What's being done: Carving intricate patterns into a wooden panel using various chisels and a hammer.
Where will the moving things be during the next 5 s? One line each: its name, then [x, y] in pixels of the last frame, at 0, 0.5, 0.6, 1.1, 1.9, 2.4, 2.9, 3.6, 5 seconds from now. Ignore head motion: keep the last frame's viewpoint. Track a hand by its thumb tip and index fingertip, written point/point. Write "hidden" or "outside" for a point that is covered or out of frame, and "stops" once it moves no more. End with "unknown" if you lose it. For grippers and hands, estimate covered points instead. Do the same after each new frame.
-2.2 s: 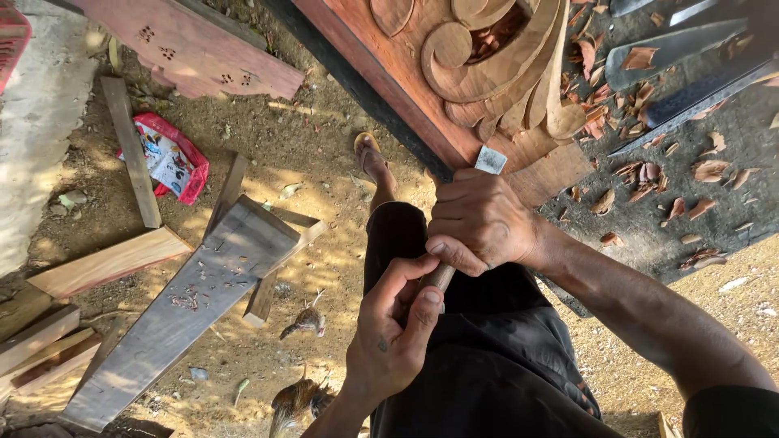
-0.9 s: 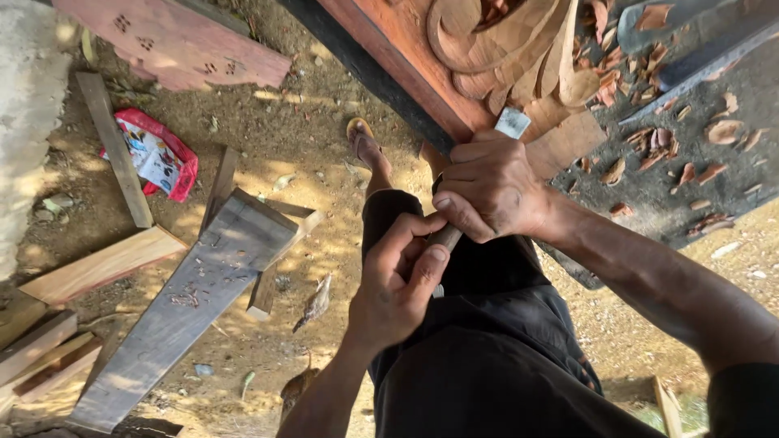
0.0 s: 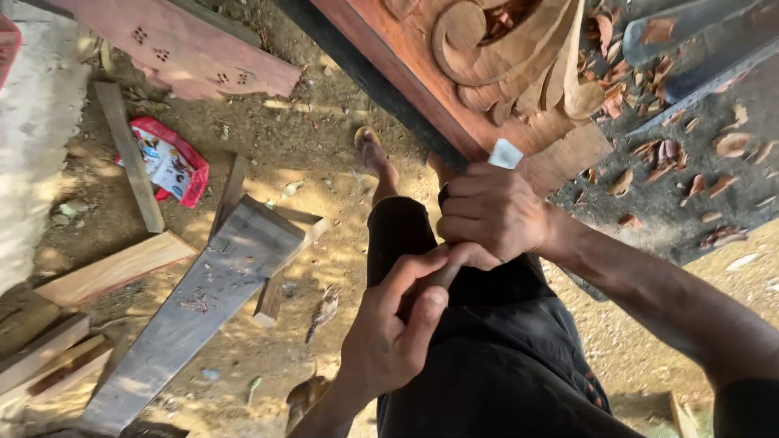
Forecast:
wide flat chisel with wooden handle: [459, 236] [449, 236] [451, 236] [452, 232] [482, 258] [452, 231] [452, 234] [548, 330] [496, 256]
left hand: [441, 287]/[446, 258] [428, 287]/[429, 268] [428, 289]/[430, 270] [427, 283]/[430, 261] [462, 318]/[464, 287] [432, 282]/[435, 258] [430, 285]/[432, 262] [492, 377]/[508, 345] [475, 319]/[474, 288]
right hand: [444, 243]/[461, 228] [426, 244]/[444, 233] [427, 245]/[444, 234] [427, 232]/[449, 227] [462, 257]/[490, 258] [426, 224]/[458, 225] [424, 227]/[455, 229] [524, 315]/[523, 296] [469, 264]/[504, 253]

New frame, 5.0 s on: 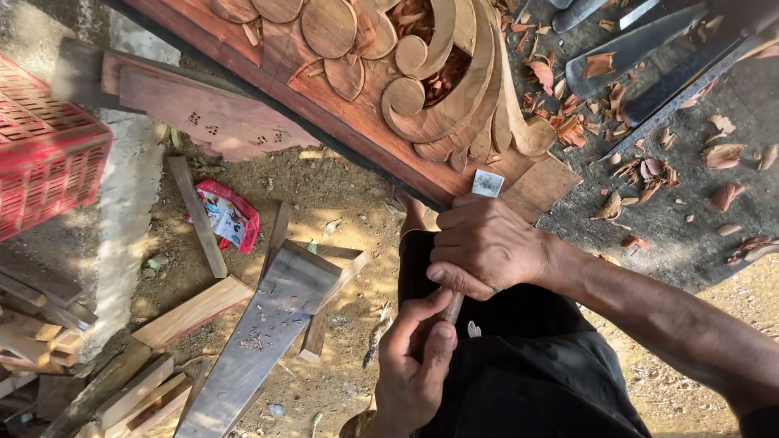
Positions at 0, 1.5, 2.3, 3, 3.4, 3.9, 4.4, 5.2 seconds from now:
wide flat chisel with wooden handle: [461, 268] [454, 254] [499, 287] [472, 263] [469, 262] [480, 229] [476, 243] [476, 234]
left hand: [446, 327]/[450, 300] [396, 335]/[385, 352] [476, 348]/[462, 322] [458, 317]/[462, 284] [455, 318]/[459, 287] [460, 277]/[467, 247] [458, 293]/[466, 265] [455, 282]/[464, 252]
right hand: [431, 276]/[467, 265] [433, 240]/[472, 245] [474, 285]/[494, 282] [443, 262]/[477, 260] [441, 261]/[475, 259] [453, 221]/[489, 224] [446, 240]/[482, 239] [448, 223]/[483, 228]

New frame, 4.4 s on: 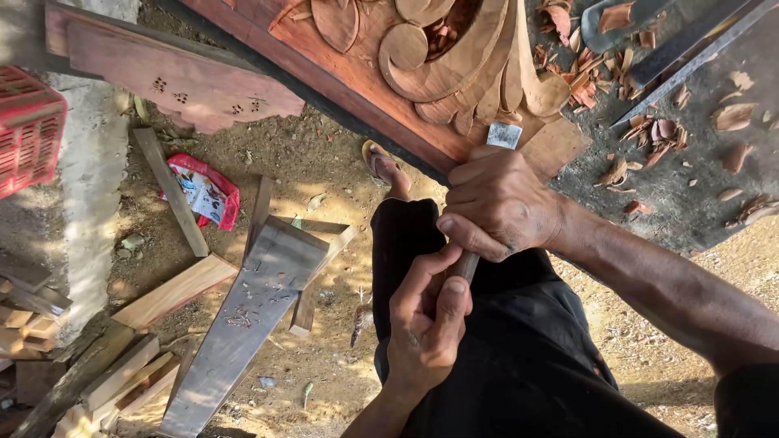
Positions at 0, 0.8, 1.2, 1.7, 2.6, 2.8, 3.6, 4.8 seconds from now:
wide flat chisel with wooden handle: [476, 226] [477, 218] [498, 212] [499, 241] [539, 244] [552, 221] [703, 276] [722, 203]
left hand: [458, 281]/[464, 249] [455, 269]/[463, 237] [471, 284]/[476, 251] [490, 299]/[486, 263] [552, 297]/[539, 263] [570, 300]/[554, 264] [599, 291]/[610, 255] [474, 190]/[485, 142]
right hand: [444, 224]/[482, 221] [447, 206]/[484, 210] [476, 215]/[491, 220] [466, 248]/[504, 235] [495, 249]/[537, 240] [512, 232]/[542, 228] [713, 253]/[703, 260] [757, 240]/[681, 231]

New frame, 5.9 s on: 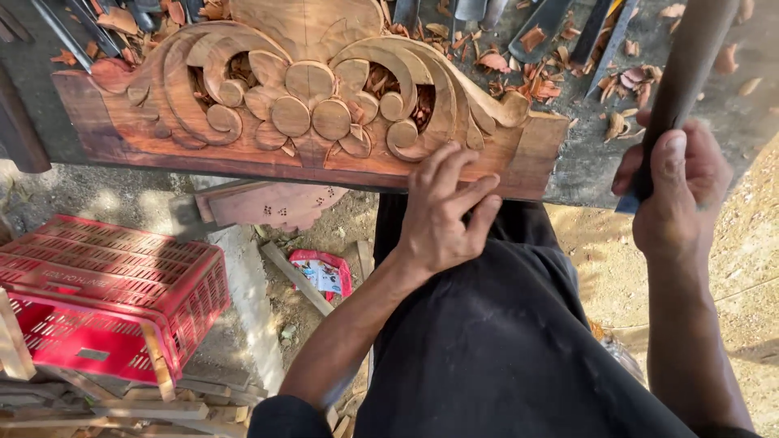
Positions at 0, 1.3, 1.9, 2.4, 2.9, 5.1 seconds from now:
claw hammer: [15, 116] [15, 116] [15, 116] outside outside hidden
small gouge with dark wooden handle: hidden hidden outside [594, 76] [543, 138] [522, 161]
left hand: [490, 199]/[487, 169] [310, 202]/[311, 174] [243, 145]/[234, 116] [43, 100]/outside [47, 134]/[35, 118] unknown
right hand: [673, 141]/[641, 134] outside [576, 8]/outside [572, 133]/[565, 97] [501, 165]/[521, 136] [493, 152]/[507, 131]

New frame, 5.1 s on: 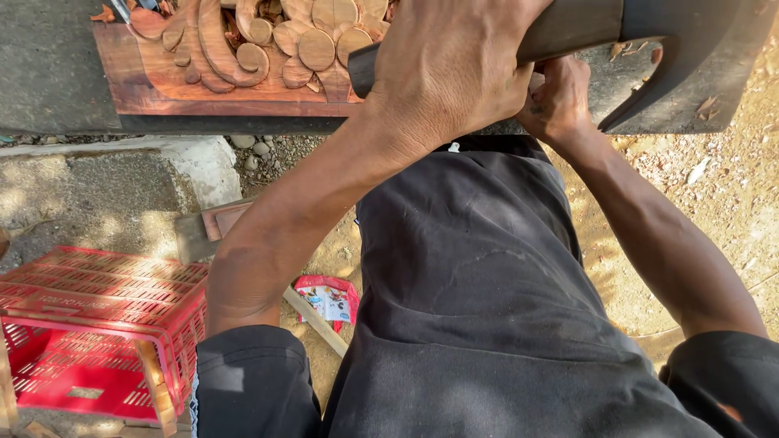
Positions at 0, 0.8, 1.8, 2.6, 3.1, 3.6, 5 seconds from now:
claw hammer: hidden [476, 14] [354, 66] [460, 114] [343, 67] [270, 78] hidden
small gouge with dark wooden handle: [531, 83] [573, 73] [476, 91] [480, 86] hidden hidden hidden
long narrow skew chisel: outside outside outside outside outside outside [731, 186]
right hand: [504, 80]/[514, 56] [565, 109]/[574, 68] [466, 83]/[462, 100] [486, 85]/[477, 113] outside outside [704, 210]/[703, 169]

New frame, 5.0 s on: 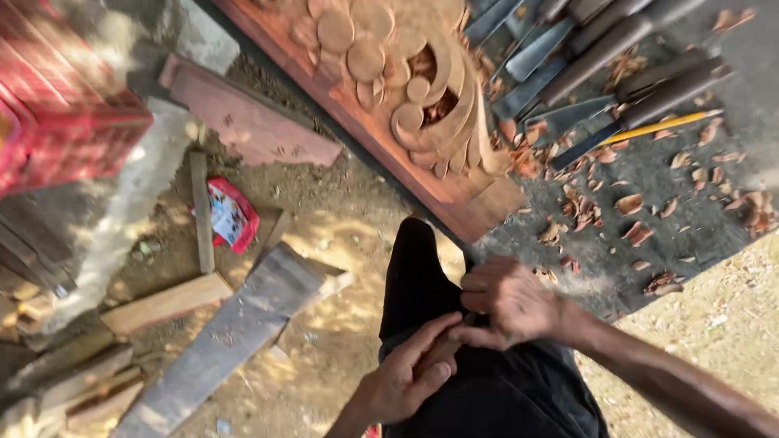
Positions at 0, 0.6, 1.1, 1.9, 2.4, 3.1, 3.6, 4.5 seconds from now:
long narrow skew chisel: [469, 322] [443, 282] [433, 266] [429, 280] [432, 263] [462, 254] [437, 260] [430, 256]
left hand: [455, 375]/[461, 320] [459, 342]/[448, 307] [443, 326]/[430, 294] [422, 327]/[436, 296] [448, 323]/[437, 284] [468, 318]/[456, 284] [451, 331]/[438, 288] [430, 317]/[427, 279]
right hand: [456, 330]/[488, 305] [419, 302]/[446, 277] [415, 289]/[430, 264] [411, 286]/[426, 274] [412, 274]/[438, 261] [429, 273]/[459, 255] [418, 275]/[442, 253] [425, 269]/[442, 246]

